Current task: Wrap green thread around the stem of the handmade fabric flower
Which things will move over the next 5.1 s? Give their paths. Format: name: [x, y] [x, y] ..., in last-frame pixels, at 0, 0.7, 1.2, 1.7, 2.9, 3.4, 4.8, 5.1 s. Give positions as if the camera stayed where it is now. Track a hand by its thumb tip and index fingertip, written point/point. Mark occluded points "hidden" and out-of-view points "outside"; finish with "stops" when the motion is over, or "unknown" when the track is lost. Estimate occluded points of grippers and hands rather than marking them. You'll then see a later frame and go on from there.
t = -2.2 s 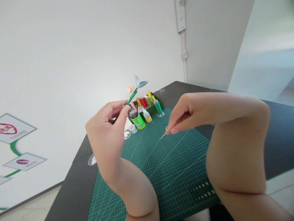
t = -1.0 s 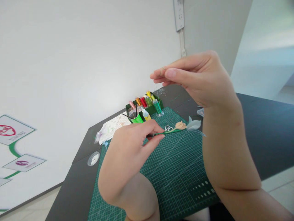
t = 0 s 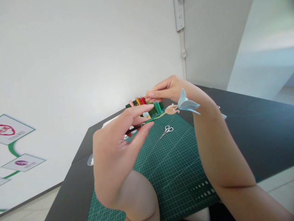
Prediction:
blue and peach fabric flower with green stem: [170, 111] [97, 77] [84, 80] [101, 79] [131, 88] [128, 87] [182, 127] [179, 124]
left hand: [149, 121]/[152, 110] [103, 104]/[93, 98] [94, 110]/[82, 101] [106, 105]/[97, 97] [129, 105]/[127, 100] [127, 103]/[126, 98] [161, 134]/[165, 137] [158, 132]/[161, 134]
right hand: [146, 97]/[147, 100] [153, 81]/[158, 94] [175, 90]/[175, 96] [161, 98]/[161, 100] [130, 102]/[113, 96] [127, 109]/[124, 112] [158, 84]/[154, 94] [154, 87]/[149, 93]

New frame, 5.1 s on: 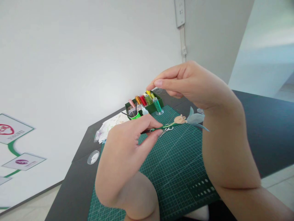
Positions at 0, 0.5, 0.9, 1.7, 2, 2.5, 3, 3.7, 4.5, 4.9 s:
blue and peach fabric flower with green stem: [180, 122] [168, 106] [157, 92] [122, 77] [127, 79] [127, 70] [117, 78] [145, 100] [190, 142] [189, 139]
thin green thread: hidden hidden hidden [146, 92] hidden hidden hidden [119, 144] [161, 129] [155, 128]
left hand: [158, 130]/[162, 133] [152, 120]/[151, 121] [144, 110]/[144, 106] [118, 102]/[118, 101] [121, 100]/[120, 95] [120, 97]/[123, 88] [108, 119]/[116, 106] [130, 124]/[136, 123] [161, 153]/[163, 154] [161, 151]/[164, 153]
right hand: [154, 84]/[149, 91] [151, 92]/[148, 98] unknown

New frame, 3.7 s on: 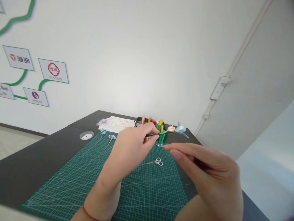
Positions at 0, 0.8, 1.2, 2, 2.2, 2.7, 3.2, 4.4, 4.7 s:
blue and peach fabric flower with green stem: [171, 131] [182, 170] [182, 169] [188, 152] [185, 139] [176, 125] [169, 123] [192, 170] [195, 173]
thin green thread: [162, 141] [173, 151] [171, 148] [167, 142] [165, 143] [161, 145] [161, 155] [185, 142] [185, 142]
left hand: [154, 136]/[157, 138] [161, 165]/[161, 166] [161, 164]/[161, 167] [163, 148]/[162, 150] [162, 140]/[166, 138] [156, 129]/[161, 128] [152, 128]/[155, 127] [170, 162]/[168, 163] [173, 160]/[170, 163]
right hand: [170, 150]/[164, 146] [182, 142]/[183, 139] [178, 139]/[179, 135] [169, 137]/[166, 136] [169, 143]/[165, 143] [166, 159]/[161, 161] [172, 184]/[162, 183] [193, 130]/[194, 126] [192, 128]/[192, 125]

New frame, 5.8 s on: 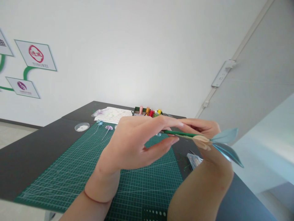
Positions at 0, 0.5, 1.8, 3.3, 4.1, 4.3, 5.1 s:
blue and peach fabric flower with green stem: [200, 139] [172, 97] [183, 104] [176, 105] [181, 149] [181, 151] [187, 139]
thin green thread: [174, 121] [167, 113] hidden [168, 115] [177, 129] [177, 128] [167, 125]
left hand: [174, 138]/[180, 129] [161, 107]/[161, 108] [177, 111]/[172, 114] [163, 113]/[165, 114] [161, 143]/[163, 149] [159, 146]/[163, 151] [163, 138]/[167, 135]
right hand: [174, 124]/[171, 123] [180, 122]/[172, 122] [169, 110]/[166, 107] [176, 118]/[171, 119] [192, 118]/[189, 116] [188, 116]/[185, 115] [171, 117]/[168, 120]

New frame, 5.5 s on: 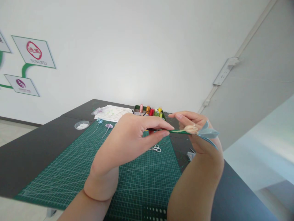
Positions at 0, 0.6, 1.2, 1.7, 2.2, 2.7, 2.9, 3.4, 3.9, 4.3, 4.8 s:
blue and peach fabric flower with green stem: [190, 131] [182, 117] [179, 109] [171, 99] [171, 107] [177, 136] [181, 150] [188, 157] [188, 132] [169, 100] [167, 98]
thin green thread: [169, 122] hidden hidden hidden [159, 119] [174, 130] [179, 132] [179, 127] [169, 119] [156, 117] [159, 126]
left hand: [166, 130]/[172, 132] [162, 122]/[169, 121] [161, 116]/[167, 114] [156, 109]/[161, 108] [155, 114]/[160, 113] [159, 133]/[162, 139] [161, 143]/[165, 148] [163, 150]/[166, 153] [162, 131]/[164, 134] [155, 109]/[156, 104] [154, 107]/[158, 106]
right hand: [174, 113]/[170, 119] [174, 115]/[168, 107] [160, 121]/[153, 103] [167, 115]/[160, 111] [167, 127]/[159, 126] [191, 132]/[191, 128] [195, 127]/[197, 122] [189, 113]/[186, 110] [173, 111]/[170, 111] [160, 124]/[155, 125] [168, 143]/[163, 147]

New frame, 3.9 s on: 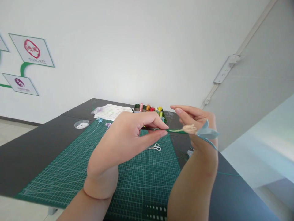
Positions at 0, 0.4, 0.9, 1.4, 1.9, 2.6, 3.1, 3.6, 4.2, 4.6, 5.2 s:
blue and peach fabric flower with green stem: [189, 131] [169, 98] [167, 97] [170, 114] [180, 138] [188, 149] [196, 149] [194, 116] [174, 89] [180, 93] [189, 95]
thin green thread: [170, 118] [156, 116] [160, 125] [173, 136] [180, 126] [182, 125] [177, 125] hidden hidden hidden hidden
left hand: [163, 130]/[165, 134] [155, 108]/[157, 102] [155, 106]/[158, 105] [157, 118]/[161, 119] [163, 135]/[165, 139] [166, 144]/[168, 146] [171, 140]/[170, 142] [169, 118]/[176, 108] [165, 101]/[165, 97] [172, 104]/[172, 101] [177, 105]/[171, 102]
right hand: [174, 110]/[170, 109] [160, 123]/[156, 124] [168, 142]/[163, 146] [198, 157]/[189, 156] [203, 121]/[199, 118] [196, 112]/[191, 109] [183, 112]/[177, 112] [175, 120]/[170, 121] [195, 104]/[190, 111] [183, 102]/[178, 97] [176, 102]/[174, 107]

